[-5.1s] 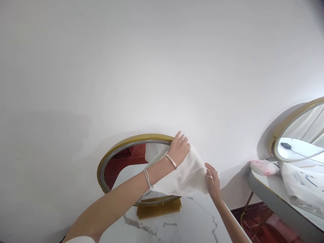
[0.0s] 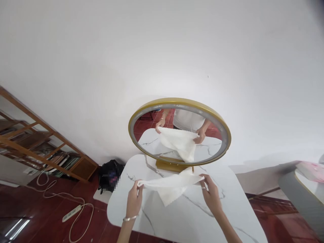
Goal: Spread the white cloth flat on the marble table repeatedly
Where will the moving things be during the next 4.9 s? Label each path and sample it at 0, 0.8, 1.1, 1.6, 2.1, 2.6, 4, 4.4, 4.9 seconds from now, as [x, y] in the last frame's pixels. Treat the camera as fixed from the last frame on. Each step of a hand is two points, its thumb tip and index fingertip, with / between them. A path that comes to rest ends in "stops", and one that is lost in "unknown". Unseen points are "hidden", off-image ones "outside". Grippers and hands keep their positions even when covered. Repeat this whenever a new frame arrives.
white cloth: [171, 185] [210, 232] [206, 212] [220, 222] [217, 191] [220, 210] [220, 219] [211, 214] [167, 204]
left hand: [144, 185]/[144, 184] [176, 179]/[176, 176] [198, 206]/[197, 193] [206, 200]/[205, 187] [207, 168]/[205, 161] [207, 182]/[203, 171] [200, 194]/[198, 185] [187, 178]/[186, 172] [160, 180]/[159, 170]
right hand: [202, 181]/[199, 178] [243, 191]/[240, 188] [219, 209]/[220, 197] [222, 207]/[225, 194] [216, 175]/[217, 166] [221, 197]/[221, 184] [227, 219]/[230, 203] [216, 215]/[219, 200] [165, 210]/[165, 194]

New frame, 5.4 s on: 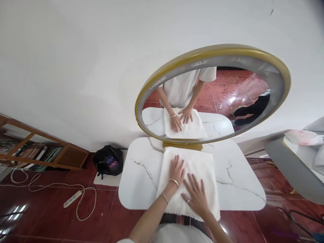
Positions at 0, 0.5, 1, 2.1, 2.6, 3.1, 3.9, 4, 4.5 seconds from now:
white cloth: [188, 182] [171, 180] [156, 171] [157, 186] [148, 178] [156, 188] [198, 192] [198, 195] [193, 203]
left hand: [182, 170]/[183, 161] [158, 182]/[157, 171] [150, 156]/[149, 148] [149, 184]/[145, 172] [143, 166]/[140, 157] [147, 179]/[143, 170] [173, 167]/[178, 165] [175, 171]/[181, 170] [177, 182]/[182, 182]
right hand: [182, 194]/[183, 179] [174, 172]/[177, 161] [159, 161]/[161, 151] [156, 194]/[154, 180] [148, 179]/[148, 167] [156, 190]/[153, 177] [195, 179]/[193, 168] [193, 175]/[189, 167] [216, 174]/[211, 176]

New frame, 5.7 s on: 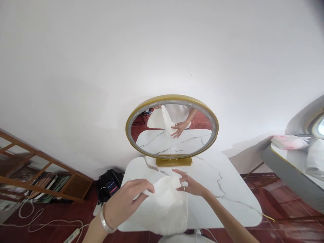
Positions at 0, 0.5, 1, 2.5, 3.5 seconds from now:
white cloth: [163, 206] [169, 219] [168, 207] [181, 119] [187, 122]
left hand: [144, 191]/[151, 197] [144, 207]/[154, 215] [138, 199]/[144, 206] [173, 99]/[174, 95] [205, 112]/[211, 111]
right hand: [178, 189]/[178, 188] [172, 197]/[173, 196] [180, 185]/[179, 184] [189, 114]/[193, 100] [209, 122]/[213, 115]

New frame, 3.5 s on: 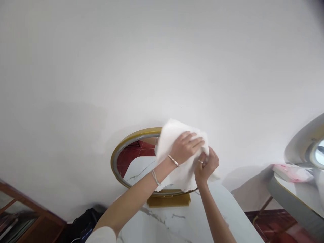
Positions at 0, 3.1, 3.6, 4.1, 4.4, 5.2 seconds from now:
white cloth: [180, 154] [175, 202] [181, 158] [186, 205] [177, 213] [173, 226]
left hand: [198, 145]/[203, 143] [172, 210]/[174, 208] unknown

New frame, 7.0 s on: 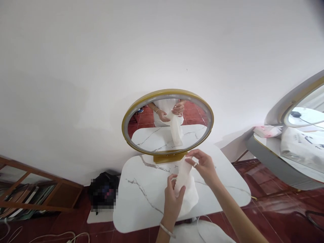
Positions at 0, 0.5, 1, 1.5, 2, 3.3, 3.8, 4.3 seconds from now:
white cloth: [186, 188] [184, 167] [210, 195] [211, 186] [206, 174] [220, 182] [210, 165] [215, 176]
left hand: [184, 185]/[178, 177] [149, 174]/[147, 172] [178, 167]/[174, 165] [194, 169]/[194, 163] [193, 156]/[188, 151] [214, 182]/[210, 169] [205, 165]/[201, 156] [206, 176]/[203, 165]
right hand: [186, 158]/[188, 156] [220, 144]/[224, 140] [250, 164]/[256, 161] [217, 170]/[217, 163] [198, 158]/[197, 151] [220, 176]/[219, 164] [214, 164]/[210, 155] [223, 175]/[221, 164]

